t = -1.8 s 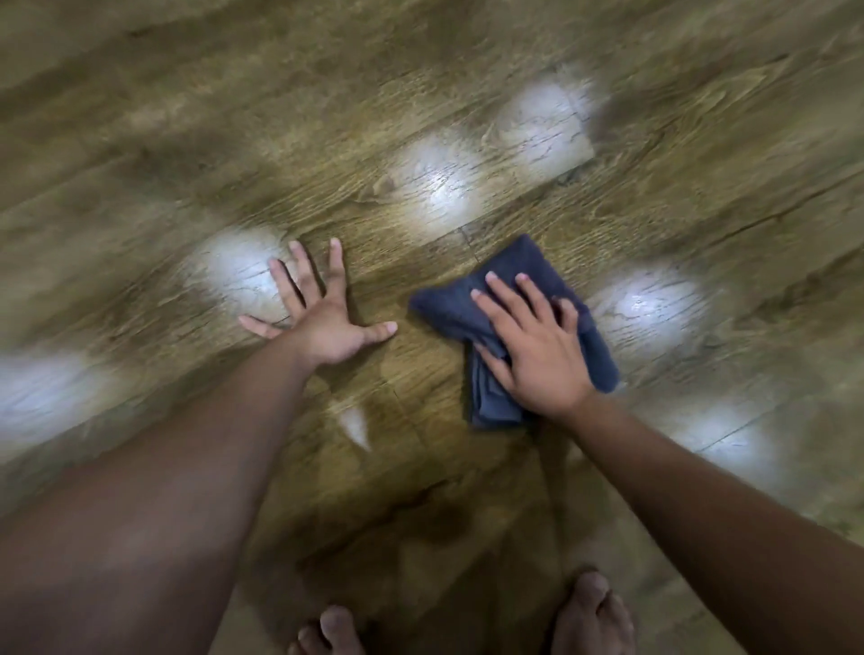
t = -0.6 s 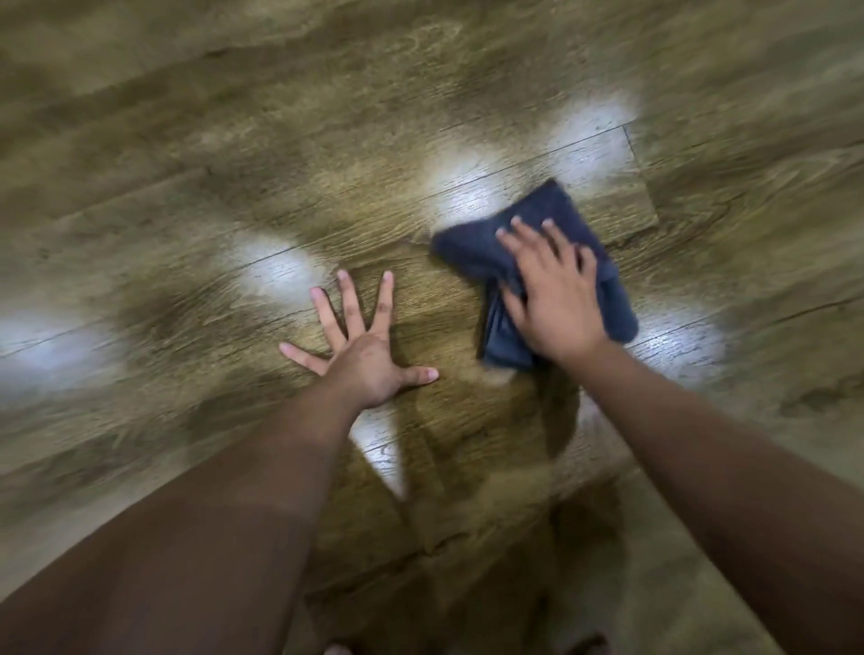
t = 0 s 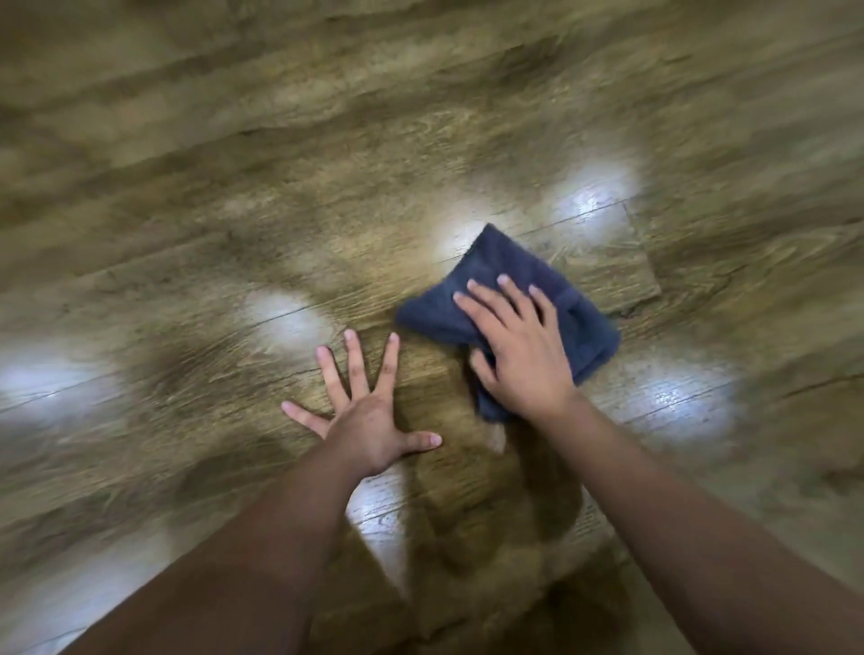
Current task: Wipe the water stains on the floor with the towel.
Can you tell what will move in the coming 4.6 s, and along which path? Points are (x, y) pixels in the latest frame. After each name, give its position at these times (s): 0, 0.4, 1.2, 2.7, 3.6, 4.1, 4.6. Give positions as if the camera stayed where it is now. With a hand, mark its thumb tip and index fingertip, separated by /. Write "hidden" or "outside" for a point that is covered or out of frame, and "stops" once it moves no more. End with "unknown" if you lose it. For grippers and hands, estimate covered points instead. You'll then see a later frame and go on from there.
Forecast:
dark blue towel: (516, 319) (561, 210) (503, 384) (671, 436) (586, 540) (819, 523) (628, 410)
left hand: (451, 452)/(397, 337) (446, 451)/(396, 336) (415, 411)/(363, 339) (297, 378)/(252, 362) (505, 460)/(475, 410) (531, 440)/(470, 406) (576, 379)/(531, 384)
right hand: (478, 351)/(465, 296) (529, 199)/(551, 156) (469, 399)/(467, 345) (636, 428)/(674, 382) (558, 553)/(558, 491) (805, 498)/(857, 483) (600, 429)/(594, 373)

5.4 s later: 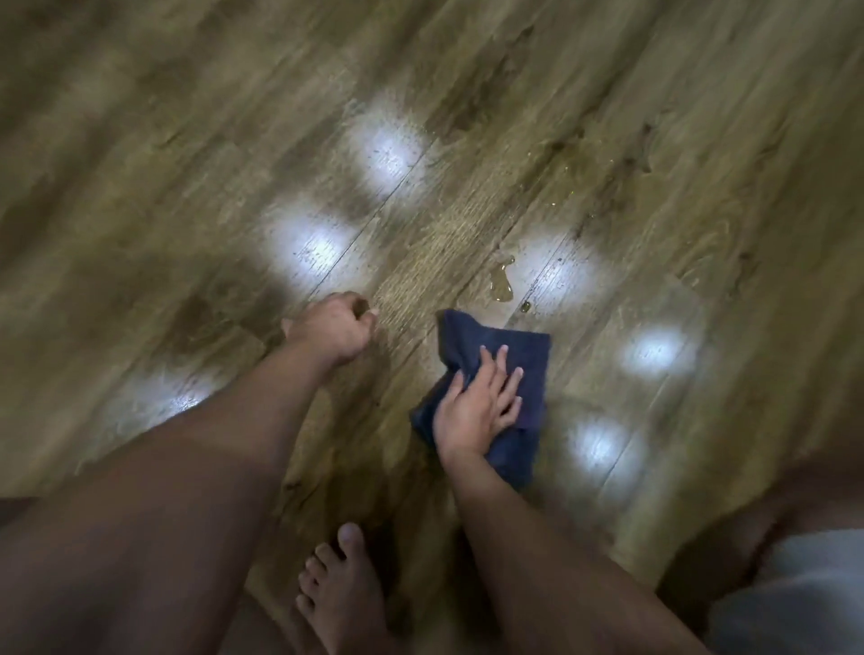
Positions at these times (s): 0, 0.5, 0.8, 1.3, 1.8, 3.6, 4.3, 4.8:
dark blue towel: (486, 394) (509, 370) (604, 338) (437, 279) (522, 269) (350, 280) (400, 142) (343, 306)
left hand: (377, 309)/(365, 302) (432, 251)/(419, 238) (418, 263)/(346, 222) (374, 244)/(345, 243) (300, 216)/(316, 218) (255, 205)/(224, 205) (284, 236)/(217, 197) (237, 207)/(224, 211)
right hand: (458, 376)/(479, 350) (487, 372)/(496, 338) (595, 321)/(622, 310) (400, 281)/(412, 243) (495, 275)/(503, 239) (320, 300)/(311, 254) (367, 140)/(379, 107) (328, 332)/(302, 298)

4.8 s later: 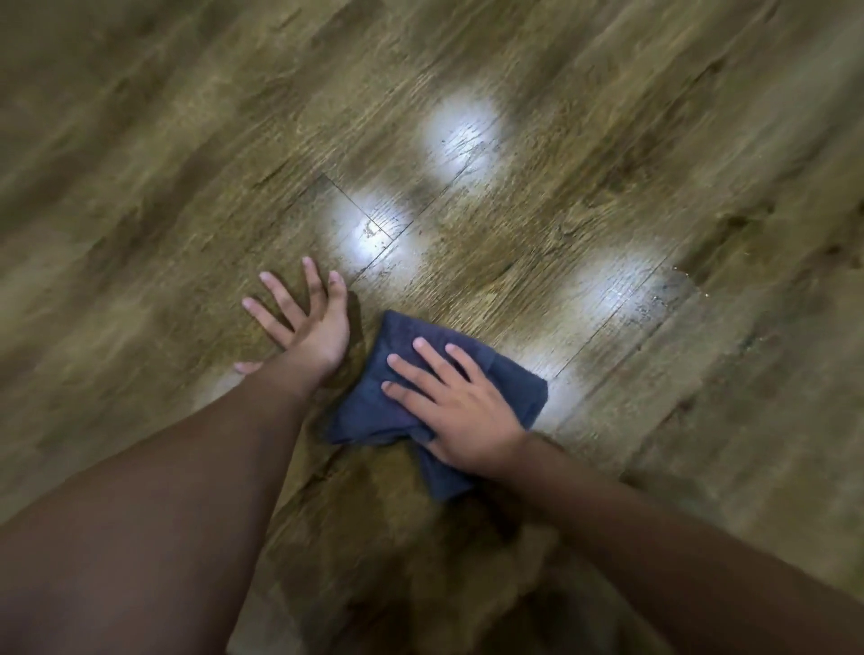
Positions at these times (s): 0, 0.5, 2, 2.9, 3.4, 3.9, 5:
dark blue towel: (437, 396) (427, 176) (341, 182) (347, 325) (273, 198) (295, 334) (856, 463)
left hand: (336, 273)/(315, 261) (339, 268)/(310, 252) (260, 295)/(165, 284) (186, 350)/(166, 328) (188, 350)/(172, 328) (190, 336)/(172, 331) (580, 326)/(553, 293)
right hand: (416, 425)/(393, 380) (389, 184)/(383, 144) (284, 179)/(296, 142) (306, 346)/(298, 298) (222, 208)/(225, 168) (261, 358)/(243, 311) (860, 444)/outside

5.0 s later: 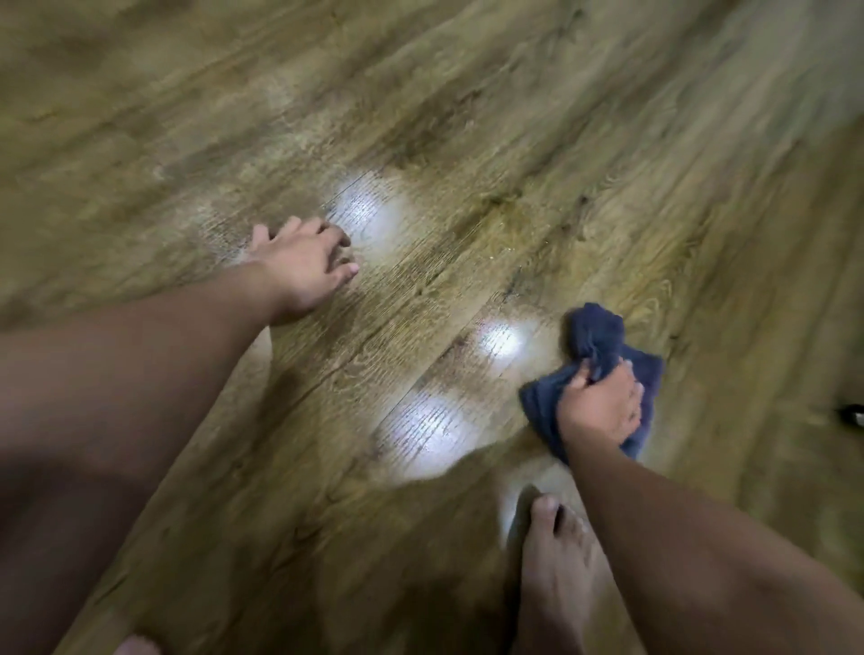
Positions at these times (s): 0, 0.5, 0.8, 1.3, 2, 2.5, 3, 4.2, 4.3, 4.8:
dark blue towel: (594, 386) (491, 358) (385, 384) (466, 367) (677, 328) (504, 396) (607, 237) (606, 245) (623, 224) (505, 324)
left hand: (356, 263)/(342, 245) (358, 258)/(347, 243) (404, 250)/(395, 241) (408, 287)/(401, 277) (413, 254)/(397, 253) (460, 240)/(449, 234) (395, 217)/(378, 213) (400, 226)/(387, 220) (401, 233)/(387, 222) (407, 234)/(394, 223)
right hand: (591, 367)/(619, 368) (457, 338)/(488, 309) (364, 401)/(352, 363) (465, 403)/(438, 369) (654, 311)/(692, 301) (487, 424)/(476, 374) (590, 228)/(606, 202) (589, 241)/(600, 213) (609, 215)/(624, 201) (480, 352)/(475, 307)

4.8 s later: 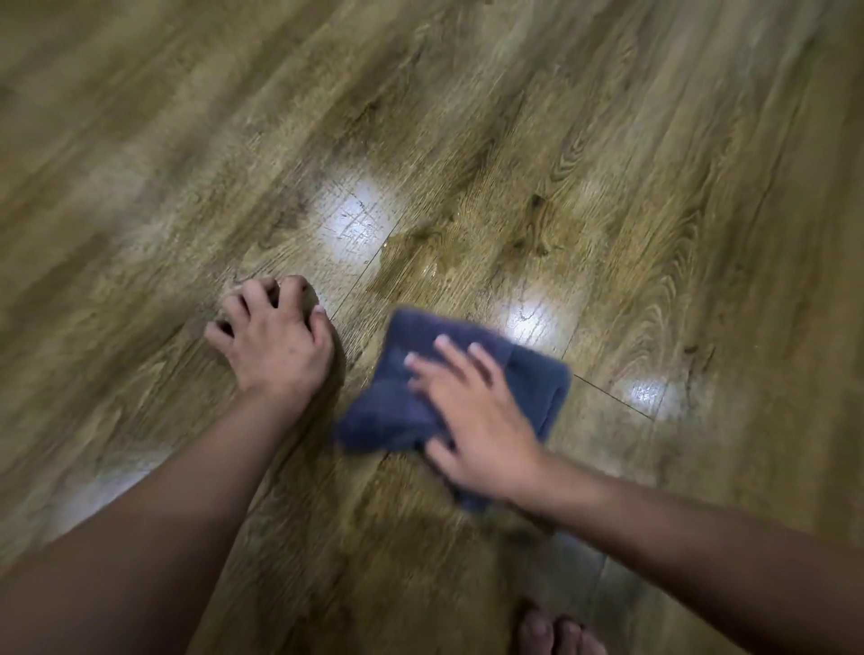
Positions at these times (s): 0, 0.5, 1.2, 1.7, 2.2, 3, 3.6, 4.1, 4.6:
dark blue towel: (455, 398) (439, 373) (473, 278) (390, 443) (511, 181) (378, 413) (539, 139) (358, 440) (436, 209)
left hand: (314, 309)/(298, 298) (288, 294)/(299, 287) (293, 291)/(298, 290) (258, 283)/(273, 288) (249, 270)/(259, 271) (287, 232)/(280, 207) (287, 238)/(283, 216) (270, 242)/(286, 214) (269, 244)/(286, 215)
right hand: (428, 444)/(412, 386) (429, 403)/(396, 359) (441, 298)/(437, 249) (396, 472)/(354, 444) (479, 174)/(495, 154) (384, 450)/(351, 420) (508, 125)/(529, 108) (344, 473)/(317, 449) (415, 231)/(403, 190)

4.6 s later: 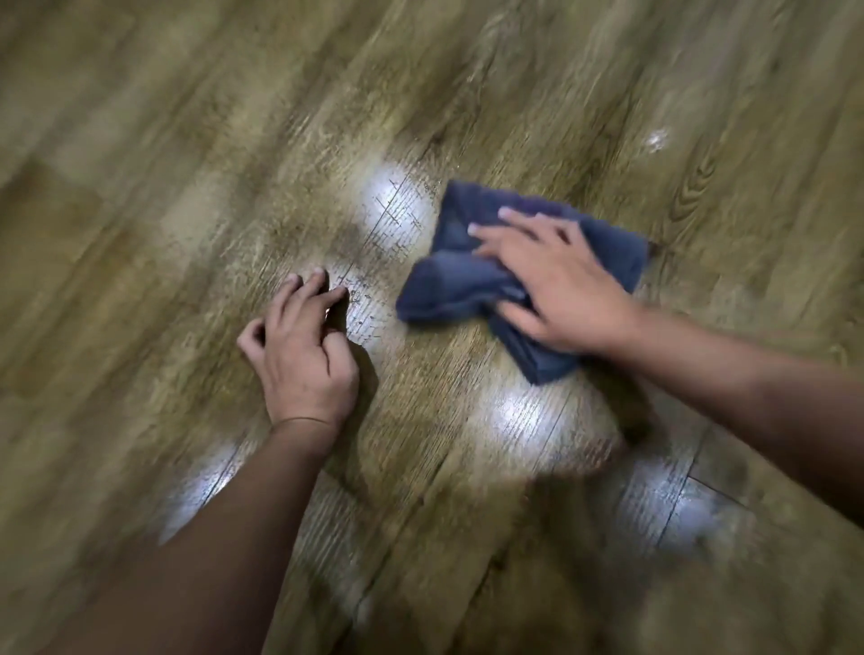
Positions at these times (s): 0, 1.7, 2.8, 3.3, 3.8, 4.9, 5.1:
dark blue towel: (522, 274) (350, 179) (337, 434) (281, 268) (336, 370) (344, 615) outside
left hand: (329, 337)/(345, 293) (264, 351)/(179, 305) unknown
right hand: (497, 303)/(480, 250) (289, 197)/(292, 149) (278, 449)/(286, 396) (221, 274)/(229, 228) (280, 389)/(290, 338) outside/(297, 580) outside

